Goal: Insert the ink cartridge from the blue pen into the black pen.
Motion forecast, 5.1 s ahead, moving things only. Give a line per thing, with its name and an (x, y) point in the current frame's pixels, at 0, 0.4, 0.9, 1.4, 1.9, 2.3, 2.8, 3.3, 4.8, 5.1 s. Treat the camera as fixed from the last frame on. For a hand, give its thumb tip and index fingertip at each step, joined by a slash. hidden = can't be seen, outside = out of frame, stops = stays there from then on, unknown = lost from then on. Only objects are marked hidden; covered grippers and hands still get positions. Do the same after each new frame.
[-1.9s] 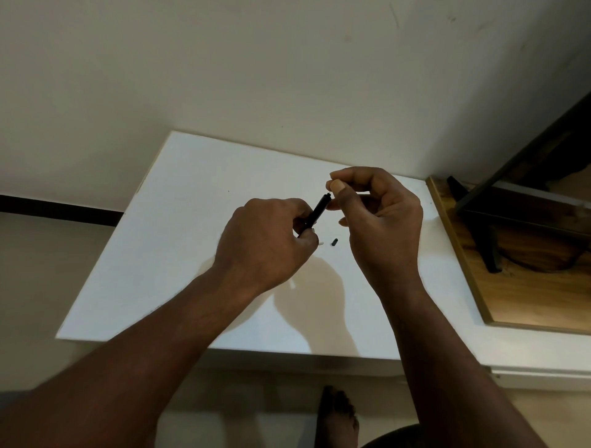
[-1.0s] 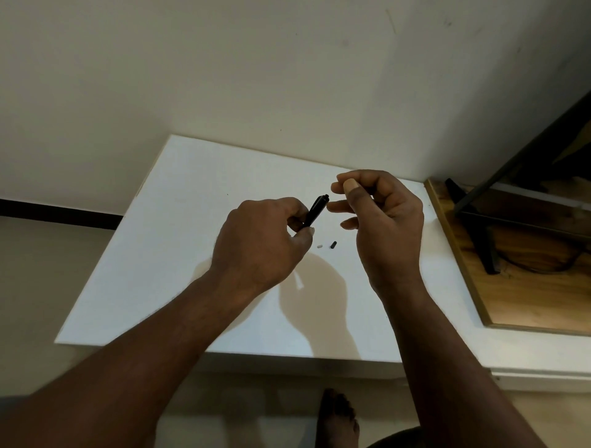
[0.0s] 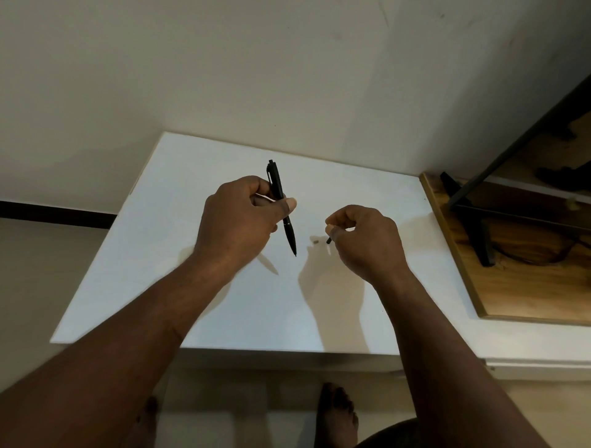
black pen: (283, 207) (284, 211) (288, 221) (287, 223) (294, 237) (301, 257) (302, 262) (303, 269) (297, 277) (296, 273)
left hand: (291, 198)/(281, 202) (295, 201)/(283, 202) (297, 209)/(288, 210) (297, 210)/(288, 211) (306, 230)/(299, 228) (313, 250)/(307, 246) (314, 255)/(308, 249) (316, 259)/(311, 253) (313, 258)/(324, 266) (310, 254)/(321, 261)
right hand: (335, 225)/(329, 222) (344, 246)/(334, 229) (325, 238)/(317, 234) (333, 245)/(323, 239) (348, 205)/(344, 200) (343, 215)/(337, 211) (340, 233)/(332, 231) (343, 234)/(333, 235) (336, 240)/(331, 244) (333, 236)/(332, 238)

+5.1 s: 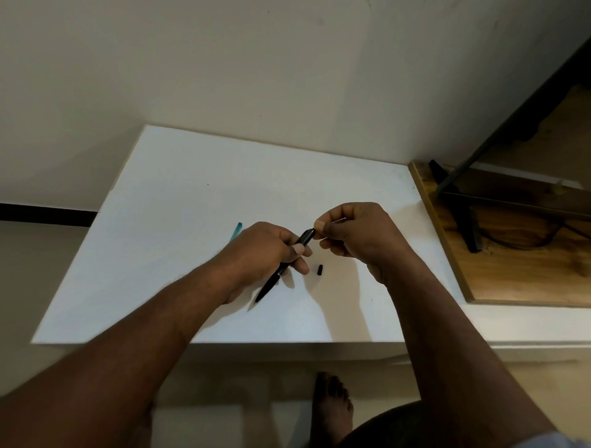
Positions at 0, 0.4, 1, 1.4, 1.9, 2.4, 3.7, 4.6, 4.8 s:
black pen: (284, 265) (286, 266) (287, 266) (286, 259) (288, 243) (287, 243) (282, 219) stops
tiny gray pen plug: hidden hidden (317, 232) (318, 226) (319, 219) hidden (312, 201) (308, 204) (306, 202)
left hand: (298, 245)/(309, 251) (299, 245)/(311, 253) (303, 244)/(312, 248) (300, 238)/(313, 241) (296, 235)/(311, 236) (298, 234)/(311, 236) (289, 215)/(303, 210) (285, 217)/(297, 211) (285, 217)/(294, 215)
right hand: (320, 226)/(320, 228) (323, 229)/(320, 231) (322, 230)/(320, 234) (324, 221)/(321, 224) (329, 220)/(324, 221) (331, 222)/(324, 223) (334, 199)/(320, 200) (327, 204)/(313, 203) (332, 209)/(324, 205)

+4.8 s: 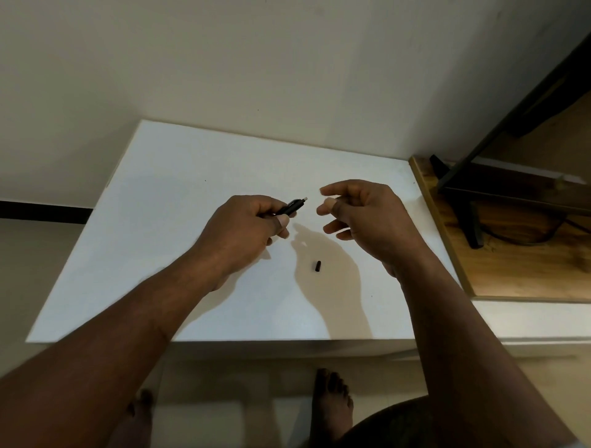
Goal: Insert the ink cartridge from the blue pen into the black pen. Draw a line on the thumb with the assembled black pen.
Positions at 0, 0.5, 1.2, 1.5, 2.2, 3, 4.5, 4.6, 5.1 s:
black pen: (277, 218) (274, 232) (277, 237) (277, 239) (276, 237) (280, 227) (293, 217) (298, 213) (315, 224)
small black end cap: (318, 266) (319, 271) (316, 196) (311, 200) (306, 204) (307, 184) (320, 171) (327, 168) (344, 181)
left hand: (284, 214)/(293, 211) (287, 214)/(288, 218) (295, 222)/(293, 224) (297, 224)/(295, 224) (293, 224)/(291, 225) (293, 209)/(297, 215) (298, 211)/(302, 218) (299, 211)/(304, 218) (315, 235)/(307, 251)
right hand: (332, 205)/(323, 202) (317, 266)/(328, 262) (321, 188)/(317, 195) (317, 191)/(313, 197) (308, 196)/(311, 204) (303, 191)/(298, 193) (313, 173)/(296, 188) (323, 169)/(305, 183) (352, 171)/(320, 200)

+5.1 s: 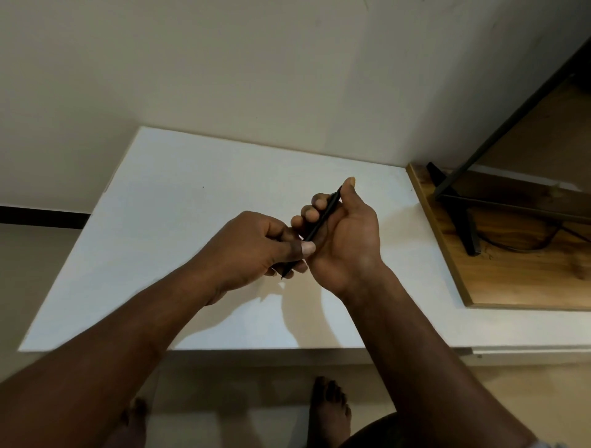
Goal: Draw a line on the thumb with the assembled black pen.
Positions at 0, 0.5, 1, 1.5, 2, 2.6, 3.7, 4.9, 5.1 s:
black pen: (312, 232) (333, 235) (344, 229) (348, 226) (354, 223) (352, 221) (357, 218) stops
small black end cap: (341, 189) (364, 195) (381, 191) (389, 193) (399, 193) (396, 192) (402, 187) stops
left hand: (312, 243)/(304, 258) (309, 223)/(303, 263) (308, 220)/(310, 265) (306, 219)/(309, 265) (303, 227)/(306, 258) (306, 235)/(307, 260) (299, 239)/(309, 257) (297, 246)/(309, 258) (298, 248)/(308, 257)
right hand: (349, 179)/(317, 208) (361, 185)/(351, 218) (375, 181)/(365, 212) (382, 184)/(371, 213) (389, 184)/(378, 211) (386, 183)/(377, 210) (393, 176)/(382, 207) stops

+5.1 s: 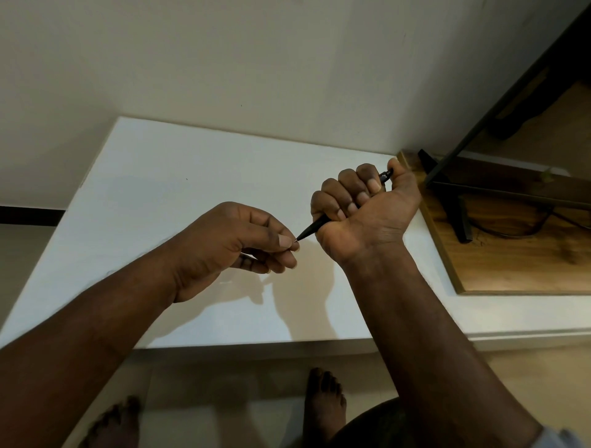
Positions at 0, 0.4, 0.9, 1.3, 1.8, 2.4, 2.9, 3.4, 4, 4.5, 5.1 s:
left hand: (283, 239)/(295, 248) (287, 242)/(295, 249) (288, 242)/(295, 251) (285, 245)/(294, 251) (284, 250)/(296, 249) (282, 249)/(296, 248) (282, 249)/(296, 247) (283, 249)/(295, 247) (290, 250)/(297, 247) (289, 251)/(296, 248) (293, 256)/(296, 249)

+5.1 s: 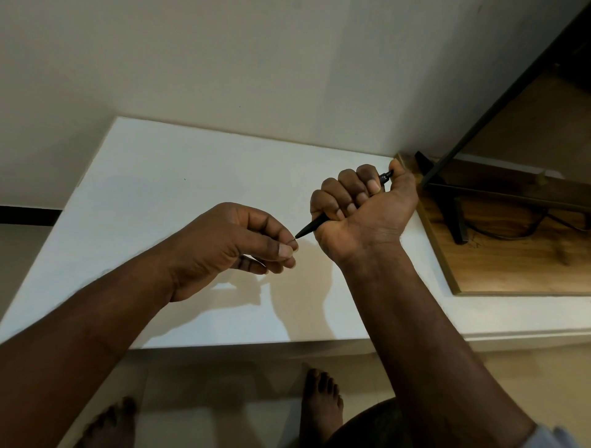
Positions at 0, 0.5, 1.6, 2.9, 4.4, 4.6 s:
left hand: (291, 256)/(294, 249) (289, 255)/(295, 248) (286, 244)/(288, 251) (287, 246)/(278, 245) (286, 240)/(265, 242) (288, 240)/(265, 243)
right hand: (381, 163)/(371, 193) (382, 165)/(371, 193) (385, 163)/(374, 191) (407, 162)/(376, 192) (383, 165)/(374, 191) (381, 164)/(373, 192)

